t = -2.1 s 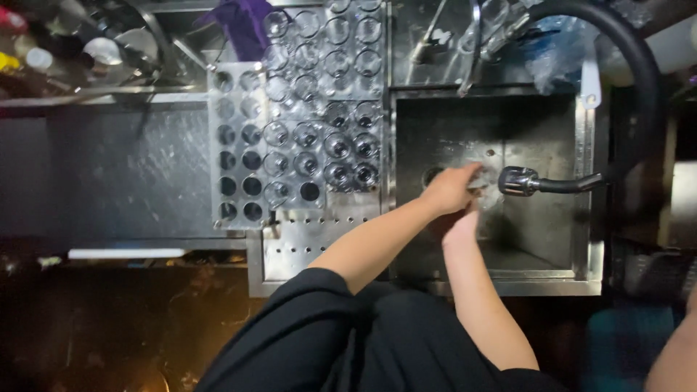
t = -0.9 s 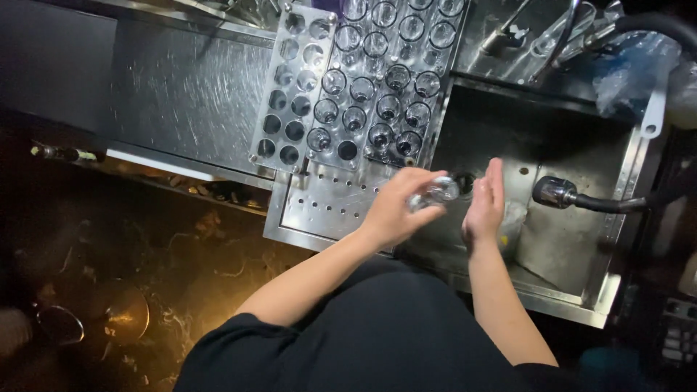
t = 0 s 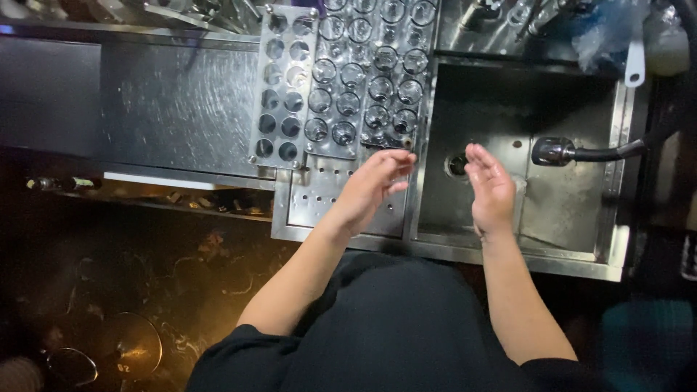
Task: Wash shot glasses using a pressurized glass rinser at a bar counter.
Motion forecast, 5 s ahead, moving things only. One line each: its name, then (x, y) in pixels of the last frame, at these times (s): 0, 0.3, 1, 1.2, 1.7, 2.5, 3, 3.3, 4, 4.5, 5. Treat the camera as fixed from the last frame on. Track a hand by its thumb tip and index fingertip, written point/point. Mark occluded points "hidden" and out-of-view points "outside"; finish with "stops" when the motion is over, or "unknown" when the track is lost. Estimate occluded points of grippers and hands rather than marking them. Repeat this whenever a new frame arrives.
pair of clear shot glasses: hidden hidden hidden hidden hidden hidden hidden (454, 151) (502, 140) (486, 152) (485, 152)
left hand: (392, 159)/(406, 153) (476, 187)/(476, 155) (456, 176)/(454, 165) (457, 177)/(454, 170) (460, 177)/(454, 173) (457, 135)/(446, 129) (451, 154)/(442, 153) (445, 153)/(441, 146) (484, 127)/(490, 135) (482, 141)/(479, 147) (481, 154)/(485, 150)
right hand: (471, 169)/(477, 148) (477, 170)/(480, 154) (467, 183)/(479, 164) (468, 196)/(473, 166) (476, 190)/(488, 169) (490, 186)/(506, 178) (488, 176)/(502, 164) (478, 187)/(491, 170) (520, 173)/(536, 170) (580, 160)/(577, 154) (642, 29)/(625, 6)

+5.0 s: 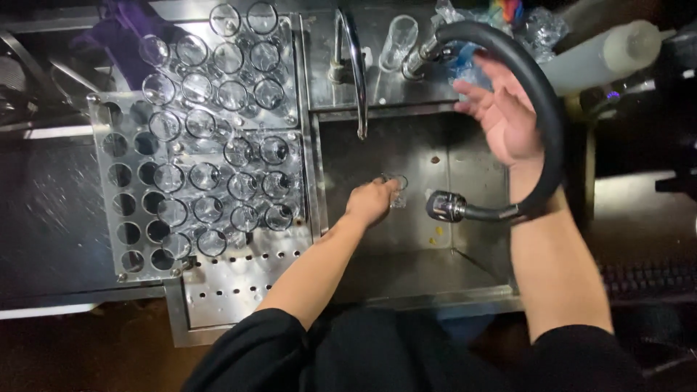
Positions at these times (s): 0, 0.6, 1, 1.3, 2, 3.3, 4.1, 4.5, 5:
pair of clear shot glasses: (395, 191) (405, 199) (404, 197) (409, 203) (391, 200) (407, 210) (401, 199) (402, 200) (390, 201)
left hand: (391, 195)/(396, 187) (396, 202)/(401, 194) (403, 205)/(409, 204) (405, 214)/(403, 213) (391, 218)/(389, 217) (394, 216)/(413, 208) (390, 180)/(389, 172) (390, 176)/(382, 180) (377, 173)/(361, 166)
right hand: (498, 89)/(482, 59) (471, 73)/(468, 47) (617, 116)/(561, 82) (508, 189)/(515, 192) (388, 205)/(390, 187) (412, 217)/(413, 199) (396, 208)/(409, 191) (397, 207)/(401, 198) (394, 214)/(412, 201)

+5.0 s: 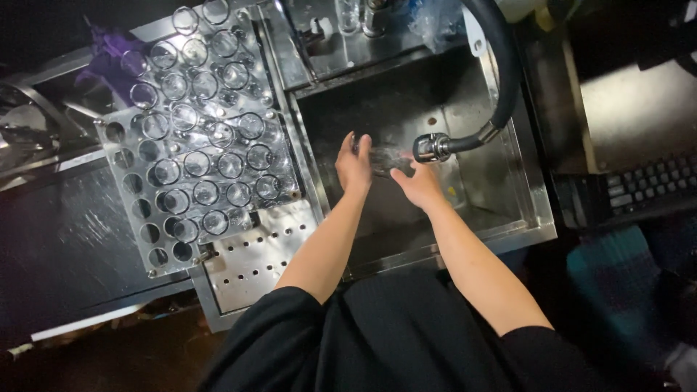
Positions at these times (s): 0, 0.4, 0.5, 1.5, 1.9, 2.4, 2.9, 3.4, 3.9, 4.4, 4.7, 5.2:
left hand: (366, 136)/(351, 135) (371, 146)/(374, 155) (374, 149)/(375, 156) (382, 145)/(376, 148) (373, 137)/(366, 151) (377, 140)/(375, 143) (359, 138)/(363, 144) (362, 131)/(367, 137) (360, 132)/(365, 139) (364, 133)/(366, 140) stops
right hand: (390, 171)/(408, 157) (389, 170)/(391, 159) (389, 172)/(392, 161) (394, 169)/(397, 159) (390, 168)/(393, 158) (390, 163)/(394, 157) (395, 167)/(404, 151) (394, 166)/(391, 162) (392, 166)/(392, 161) (391, 165)/(391, 162) (389, 169)/(393, 166) (385, 168)/(396, 149)

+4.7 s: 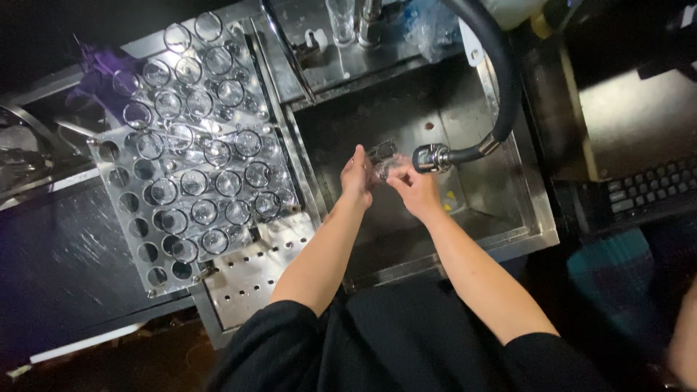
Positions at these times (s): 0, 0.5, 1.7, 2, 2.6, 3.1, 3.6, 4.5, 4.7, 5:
left hand: (362, 148)/(364, 155) (364, 146)/(363, 154) (366, 147)/(372, 158) (368, 131)/(365, 137) (379, 135)/(375, 136) (379, 140)/(377, 142) (361, 135)/(367, 140) (374, 141)/(380, 151) (387, 142)/(392, 155) (358, 135)/(374, 151)
right hand: (389, 180)/(393, 176) (384, 179)/(395, 160) (380, 179)/(386, 170) (382, 178)/(386, 162) (394, 186)/(400, 187) (403, 186)/(410, 179) (393, 160)/(410, 151) (393, 179)/(400, 170) (388, 171)/(410, 171) (403, 201)/(422, 179)

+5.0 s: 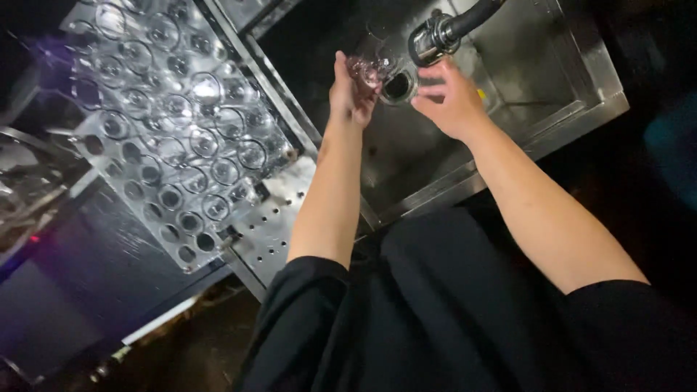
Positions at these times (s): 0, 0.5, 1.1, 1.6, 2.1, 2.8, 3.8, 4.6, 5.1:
pair of clear shot glasses: (372, 65) (395, 68) (404, 82) (394, 54) (372, 53) (356, 109) (402, 136) (302, 189) (86, 146)
left hand: (341, 50)/(368, 65) (364, 43)/(388, 61) (402, 46)/(392, 49) (362, 23)/(366, 27) (376, 38)/(354, 26) (349, 99)/(319, 72) (387, 152)/(374, 145) (244, 224)/(222, 197) (131, 272)/(112, 256)
right hand: (410, 110)/(428, 77) (412, 92)/(426, 78) outside outside unknown

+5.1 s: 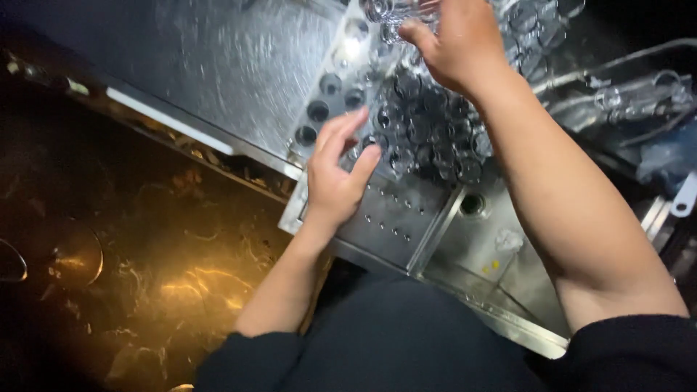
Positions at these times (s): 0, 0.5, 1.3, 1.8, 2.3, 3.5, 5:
pair of clear shot glasses: (397, 13) outside outside stops
pair of clear shot glasses: hidden hidden hidden hidden hidden (541, 208) (458, 192)
black flexible faucet hose with chrome spray head: (586, 243) (586, 243) (586, 243) (586, 243) (586, 243) (586, 243) (558, 224)
left hand: (376, 146)/(365, 113) (375, 143)/(379, 130) (535, 224)/(528, 216) (473, 172)/(476, 156) (475, 190)/(471, 183) (535, 222)/(526, 218) (445, 200)/(441, 201)

